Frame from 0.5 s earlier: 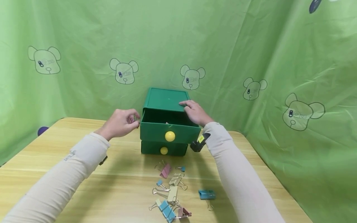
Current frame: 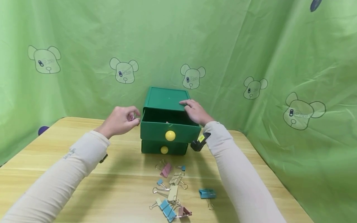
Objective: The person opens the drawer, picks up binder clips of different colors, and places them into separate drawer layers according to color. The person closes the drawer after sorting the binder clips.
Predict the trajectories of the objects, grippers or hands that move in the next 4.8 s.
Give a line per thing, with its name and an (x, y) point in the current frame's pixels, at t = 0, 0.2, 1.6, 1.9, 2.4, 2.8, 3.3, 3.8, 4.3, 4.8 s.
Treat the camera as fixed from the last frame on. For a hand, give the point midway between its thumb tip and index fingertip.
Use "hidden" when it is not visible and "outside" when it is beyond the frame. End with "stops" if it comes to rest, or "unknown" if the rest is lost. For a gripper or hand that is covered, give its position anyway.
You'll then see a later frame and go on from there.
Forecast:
small pink binder clip: (132, 116) (132, 115) (135, 109) (140, 109) (149, 112) hidden hidden hidden hidden hidden
left hand: (148, 118) (149, 118) (153, 111) (158, 111) (167, 112) (167, 119) (159, 123) (159, 119) (162, 105) (164, 109)

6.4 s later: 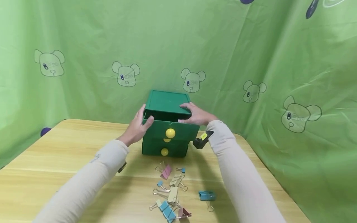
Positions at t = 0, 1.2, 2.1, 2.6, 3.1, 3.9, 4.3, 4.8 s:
bunch of pink binder clips: (166, 171) (166, 171) (165, 171) (164, 172) (160, 170) (150, 164) (144, 160) (135, 151)
left hand: (159, 110) (169, 162) (170, 161) (170, 163) (169, 160) (160, 153) (152, 149) (145, 140)

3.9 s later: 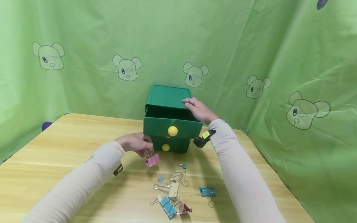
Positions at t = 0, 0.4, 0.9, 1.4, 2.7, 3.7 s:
bunch of pink binder clips: (152, 160) (145, 156) (136, 146) (133, 141) (129, 121) (137, 108)
left hand: (161, 148) (154, 144) (146, 136) (143, 130) (138, 110) (145, 97)

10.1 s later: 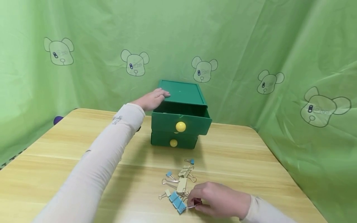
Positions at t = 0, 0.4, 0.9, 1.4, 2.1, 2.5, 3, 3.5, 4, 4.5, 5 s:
large dark pink binder clip: (195, 202) (196, 200) (197, 197) (200, 192) (202, 185) (202, 183) (202, 182) (203, 181) (203, 179) stops
right hand: (200, 206) (200, 204) (201, 200) (204, 195) (205, 188) (205, 185) (205, 185) (206, 184) (207, 182) stops

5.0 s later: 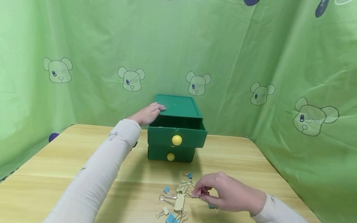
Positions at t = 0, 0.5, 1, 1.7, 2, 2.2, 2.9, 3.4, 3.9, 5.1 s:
large dark pink binder clip: (201, 193) (202, 192) (201, 190) (205, 188) (205, 188) (204, 187) (199, 182) (200, 175) (200, 166) (198, 135)
right hand: (205, 195) (205, 195) (204, 193) (208, 190) (208, 190) (208, 191) (203, 185) (205, 179) (206, 168) (203, 139)

